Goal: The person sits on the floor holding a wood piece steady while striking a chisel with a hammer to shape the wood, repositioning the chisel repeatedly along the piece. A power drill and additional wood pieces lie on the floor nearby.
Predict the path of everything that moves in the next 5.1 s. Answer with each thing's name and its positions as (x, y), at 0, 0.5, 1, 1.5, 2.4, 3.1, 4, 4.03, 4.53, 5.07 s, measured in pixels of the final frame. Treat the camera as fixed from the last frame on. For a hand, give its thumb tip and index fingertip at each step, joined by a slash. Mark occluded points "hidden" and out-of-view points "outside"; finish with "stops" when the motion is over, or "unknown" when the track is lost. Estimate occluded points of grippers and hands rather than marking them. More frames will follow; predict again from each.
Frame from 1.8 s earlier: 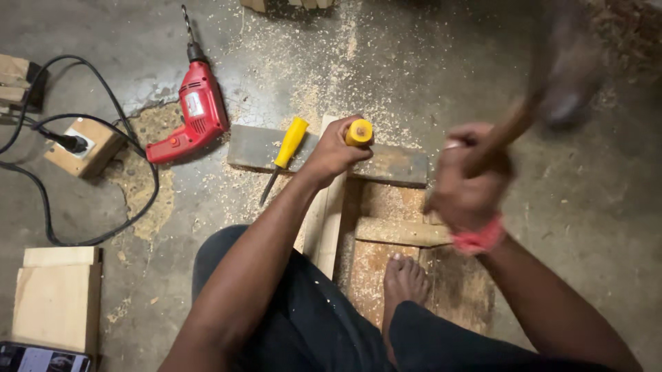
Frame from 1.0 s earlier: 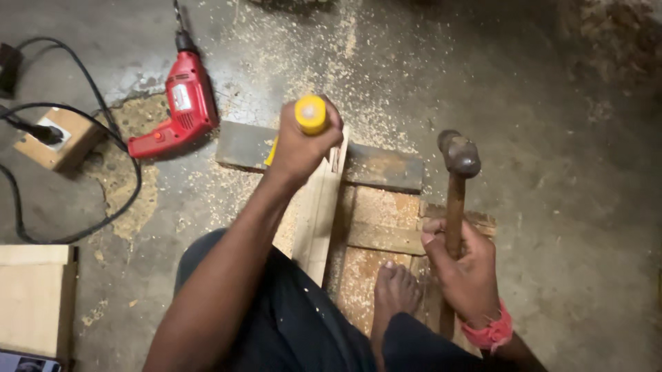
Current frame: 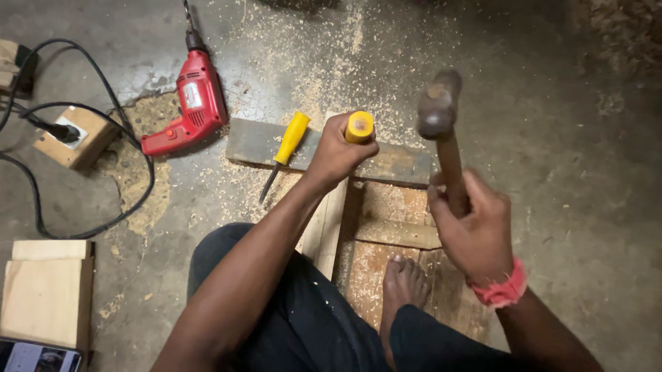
ball-peen hammer with wooden handle: (447, 150) (499, 114) (503, 92) (498, 71) (417, 205) (406, 225) (405, 229) (405, 229) (412, 200) (371, 147)
wide chisel with yellow-orange handle: (358, 132) (363, 130) (369, 126) (366, 151) (362, 90) (261, 111) (258, 138) stops
narrow chisel with bright yellow handle: (287, 152) (287, 152) (287, 152) (287, 152) (287, 152) (287, 152) (334, 113) (333, 113) (346, 133) (344, 147)
left hand: (377, 146)/(370, 140) (382, 145)/(376, 140) (386, 143)/(378, 136) (379, 165)/(368, 157) (391, 76)/(382, 84) (275, 113)/(253, 85) (357, 114)/(348, 113) (356, 114)/(348, 113) (366, 138)/(361, 136) (368, 149)/(360, 134)
right hand: (434, 199)/(436, 194) (472, 162)/(472, 151) (476, 148)/(478, 139) (471, 151)/(473, 140) (425, 233)/(427, 224) (412, 250)/(423, 250) (411, 251)/(422, 251) (411, 252)/(422, 252) (415, 230)/(415, 223) (403, 165)/(407, 154)

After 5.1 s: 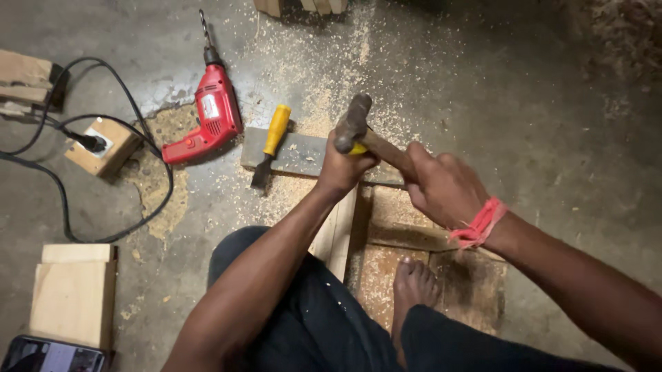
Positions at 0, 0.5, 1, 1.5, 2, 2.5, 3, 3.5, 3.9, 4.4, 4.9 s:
ball-peen hammer with wooden handle: (383, 149) (388, 149) (399, 167) (423, 222) (408, 230) (409, 229) (407, 230) (407, 229) (409, 230) (598, 113) (549, 61)
narrow chisel with bright yellow handle: (356, 150) (361, 155) (360, 145) (366, 116) (359, 217) (340, 134) (317, 155) (314, 105) (353, 109) (376, 123) (366, 121)
left hand: (378, 152)/(371, 137) (380, 159)/(375, 150) (383, 162)/(376, 159) (383, 119)/(384, 120) (372, 241)/(371, 228) (364, 171)/(366, 169) (360, 156)/(350, 139) (344, 91)/(330, 93) (373, 115)/(371, 114) (394, 129)/(387, 127) (387, 126)/(385, 121)
right hand: (413, 165)/(417, 154) (419, 171)/(421, 152) (452, 184)/(447, 163) (421, 245)/(422, 242) (411, 255)/(417, 251) (410, 254)/(417, 249) (410, 254)/(418, 251) (411, 254)/(418, 251) (413, 255)/(420, 252) (519, 160)/(519, 161) (480, 115)/(483, 121)

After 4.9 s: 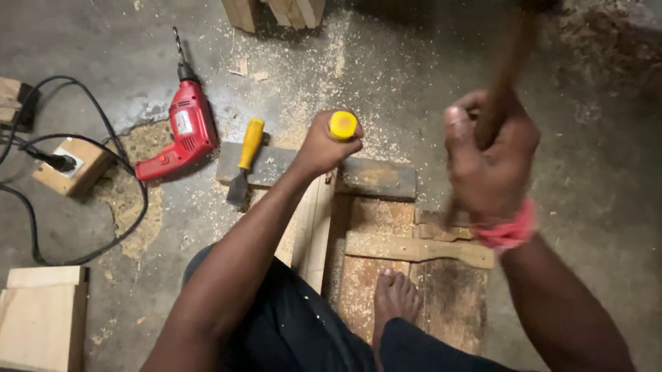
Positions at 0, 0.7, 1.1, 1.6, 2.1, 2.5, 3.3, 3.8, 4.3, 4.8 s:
ball-peen hammer with wooden handle: (507, 72) (414, 231) (408, 253) (417, 232) (385, 105) (391, 111) (437, 185) (487, 106) (429, 62) (415, 137)
narrow chisel with bright yellow handle: (340, 133) (333, 114) (345, 101) (344, 128) (343, 116) (341, 128) (324, 100) (347, 118) (339, 120) (335, 108)
left hand: (361, 138)/(359, 133) (364, 89)/(356, 96) (363, 99)/(358, 109) (365, 117)/(358, 117) (366, 105)/(357, 112) (362, 107)/(355, 114) (347, 99)/(336, 100) (369, 115)/(361, 114) (362, 112)/(354, 116) (365, 91)/(357, 102)
right hand: (445, 126)/(450, 132) (410, 252)/(412, 248) (411, 276)/(414, 272) (416, 243)/(415, 237) (406, 112)/(411, 110) (398, 142)/(404, 142) (434, 213)/(431, 210) (472, 146)/(477, 147) (429, 111)/(430, 106) (425, 168)/(429, 163)

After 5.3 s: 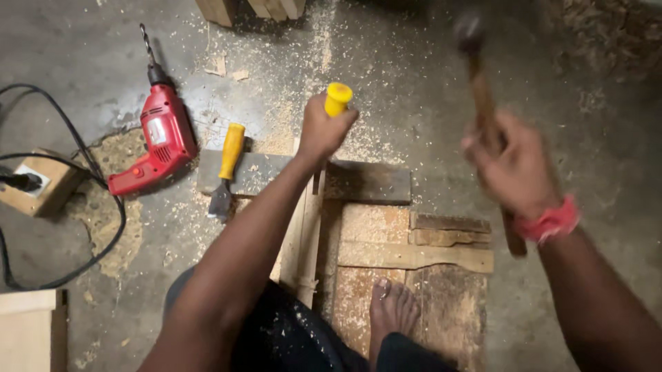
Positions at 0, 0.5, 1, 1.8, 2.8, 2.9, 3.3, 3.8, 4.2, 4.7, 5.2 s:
ball-peen hammer with wooden handle: (483, 101) (395, 92) (418, 141) (399, 249) (404, 234) (416, 205) (357, 95) (420, 198) (431, 215) (465, 131) (357, 186)
narrow chisel with bright yellow handle: (331, 120) (323, 116) (322, 114) (326, 108) (323, 115) (324, 116) (320, 119) (282, 73) (307, 147) (328, 180) (326, 183)
left hand: (355, 109)/(347, 115) (346, 100)/(339, 110) (350, 91)/(338, 104) (346, 80)/(341, 91) (348, 99)/(341, 109) (347, 97)/(341, 109) (351, 103)/(343, 114) (310, 66)/(298, 74) (330, 151)/(324, 150) (347, 192)/(335, 183) (343, 188)/(340, 178)
right hand: (469, 143)/(474, 141) (405, 133)/(402, 122) (421, 180)/(422, 172) (406, 276)/(408, 271) (410, 260)/(411, 240) (421, 233)/(417, 210) (392, 121)/(391, 118) (429, 226)/(425, 214) (428, 246)/(427, 234) (422, 194)/(429, 180) (393, 210)/(393, 192)

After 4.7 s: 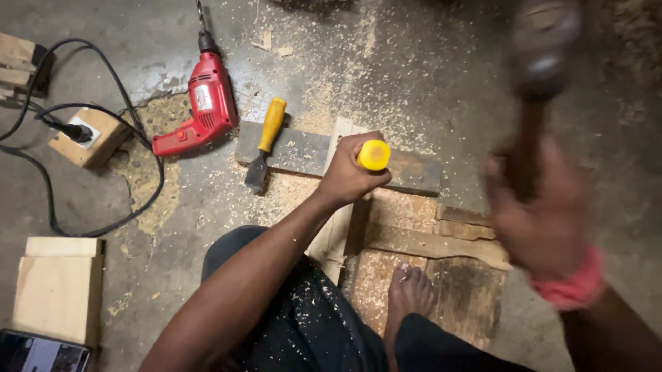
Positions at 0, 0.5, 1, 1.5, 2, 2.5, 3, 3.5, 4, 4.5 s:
ball-peen hammer with wooden handle: (532, 119) (402, 168) (437, 219) (455, 203) (413, 159) (411, 161) (421, 223) (436, 217) (439, 220) (457, 210)
narrow chisel with bright yellow handle: (370, 160) (365, 164) (351, 218) (362, 137) (375, 151) (375, 163) (361, 205) (364, 100) stops
left hand: (388, 174)/(378, 164) (382, 171)/(380, 160) (369, 231)/(370, 220) (384, 149)/(375, 149) (388, 164)/(378, 158) (390, 184)/(386, 177) (374, 221)/(371, 206) (392, 92)/(385, 98) (401, 75)/(396, 87) (395, 94)/(387, 99)
right hand: (476, 179)/(485, 166) (436, 194)/(438, 177) (430, 246)/(433, 244) (441, 233)/(443, 222) (441, 180)/(449, 165) (425, 194)/(430, 188) (418, 251)/(419, 246) (427, 244)/(429, 241) (432, 248)/(432, 240) (449, 240)/(448, 228)

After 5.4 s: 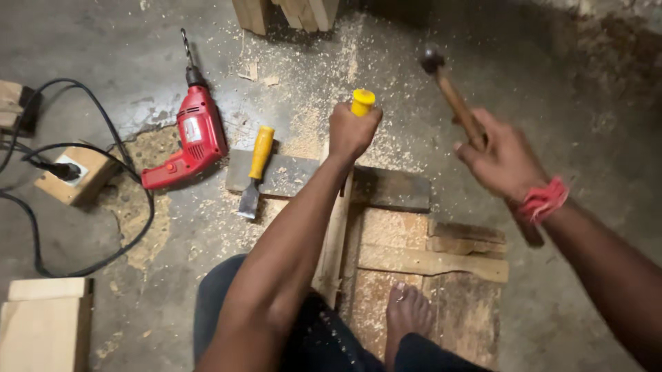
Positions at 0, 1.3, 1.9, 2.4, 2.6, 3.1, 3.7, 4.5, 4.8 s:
ball-peen hammer with wooden handle: (458, 106) (389, 110) (460, 180) (487, 108) (450, 86) (397, 110) (389, 103) (426, 255) (426, 252)
narrow chisel with bright yellow handle: (357, 122) (351, 125) (373, 105) (352, 121) (353, 121) (366, 131) (349, 123) (305, 137) (351, 144)
left hand: (381, 113)/(367, 121) (373, 116)/(368, 127) (399, 91)/(394, 104) (376, 109)/(367, 120) (377, 107)/(368, 119) (383, 111)/(364, 110) (375, 112)/(370, 123) (332, 125)/(315, 115) (373, 154)/(371, 139)
right hand: (457, 149)/(457, 127) (425, 128)/(422, 117) (462, 208)/(457, 191) (473, 149)/(475, 135) (438, 113)/(440, 98) (416, 148)/(420, 134) (415, 136)/(408, 127) (434, 284)/(431, 272) (428, 284)/(427, 277)

